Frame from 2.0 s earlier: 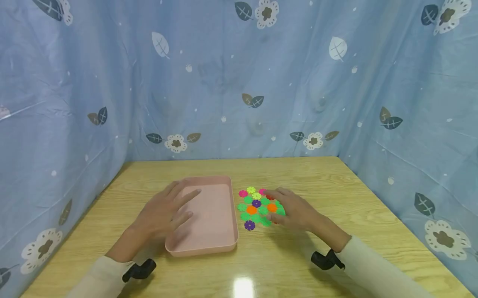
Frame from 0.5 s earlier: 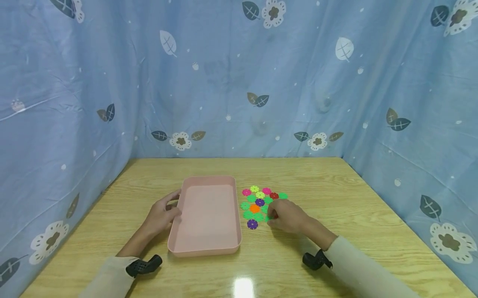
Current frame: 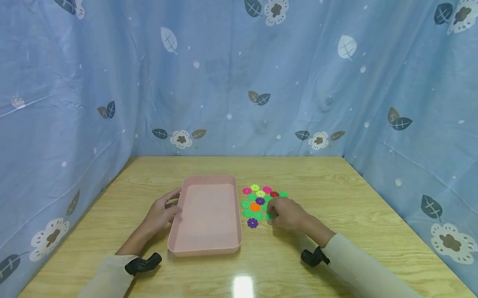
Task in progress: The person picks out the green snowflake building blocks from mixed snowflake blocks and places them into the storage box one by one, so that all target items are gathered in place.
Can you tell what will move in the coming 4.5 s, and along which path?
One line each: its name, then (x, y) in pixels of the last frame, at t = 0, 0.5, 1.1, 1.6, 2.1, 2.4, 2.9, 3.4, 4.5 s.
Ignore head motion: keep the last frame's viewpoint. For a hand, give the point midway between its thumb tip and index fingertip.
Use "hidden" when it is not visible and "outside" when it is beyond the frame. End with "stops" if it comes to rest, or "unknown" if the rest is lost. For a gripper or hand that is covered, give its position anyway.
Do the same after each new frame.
green snowflake block: (269, 218) (268, 216) (269, 216) (261, 206) (234, 194) (221, 189) (203, 188) (195, 195) (191, 200)
right hand: (270, 220) (268, 221) (269, 220) (260, 206) (234, 192) (221, 187) (204, 186) (196, 194) (193, 196)

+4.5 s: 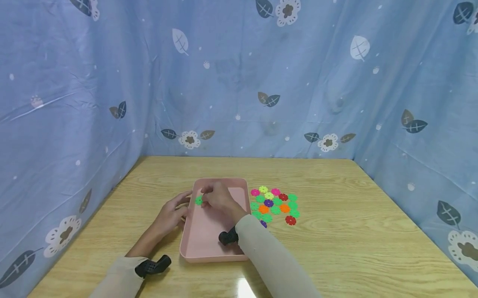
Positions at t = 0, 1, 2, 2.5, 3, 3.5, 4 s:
right hand: (202, 197) (202, 192) (246, 175) (259, 189) (260, 200) stops

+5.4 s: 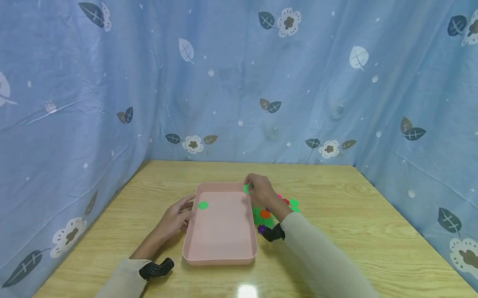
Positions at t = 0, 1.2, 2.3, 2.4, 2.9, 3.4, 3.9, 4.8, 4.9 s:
green snowflake block: (246, 190) (220, 194) (214, 201) (214, 202) (213, 204) stops
right hand: (249, 188) (221, 192) (216, 201) (216, 202) (215, 202) (213, 204) stops

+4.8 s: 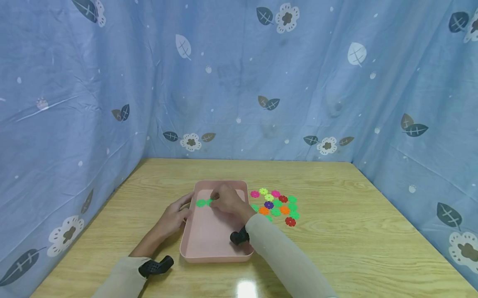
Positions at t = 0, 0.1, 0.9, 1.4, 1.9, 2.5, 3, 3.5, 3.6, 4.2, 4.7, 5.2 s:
green snowflake block: (255, 208) (255, 208) (255, 208) (255, 208) (255, 208) (255, 208) (254, 209) (254, 208) (253, 207) (252, 199) (250, 190) (242, 188)
right hand: (210, 203) (210, 203) (216, 197) (236, 186) (255, 199) (252, 209) (253, 207) (253, 206) (254, 203) (255, 195) (252, 188) (244, 188)

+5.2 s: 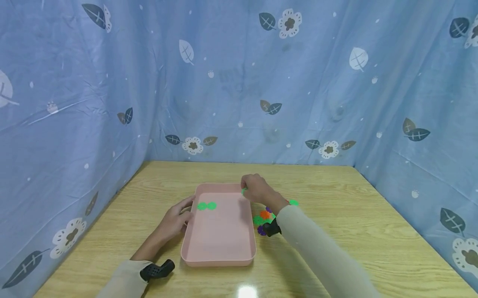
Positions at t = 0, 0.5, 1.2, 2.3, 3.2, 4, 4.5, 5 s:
green snowflake block: (244, 191) (233, 193) (222, 198) (221, 206) stops
right hand: (246, 192) (237, 191) (224, 196) (220, 204) (221, 205) (226, 193) (247, 193) (255, 211)

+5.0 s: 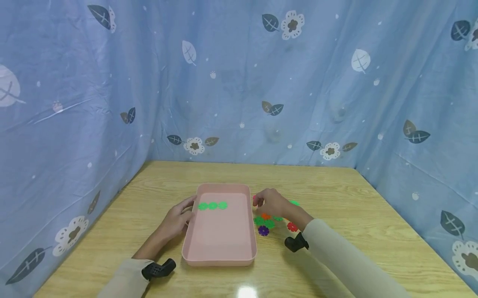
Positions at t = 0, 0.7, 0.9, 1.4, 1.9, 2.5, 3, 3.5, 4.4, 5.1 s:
green snowflake block: (258, 221) (257, 218) (257, 216) (255, 194) (249, 192) (241, 192) (240, 195) (233, 198) (232, 205) (232, 206)
right hand: (256, 211) (255, 224) (256, 222) (256, 197) (249, 194) (241, 191) (240, 192) (234, 195) (234, 202) (232, 204)

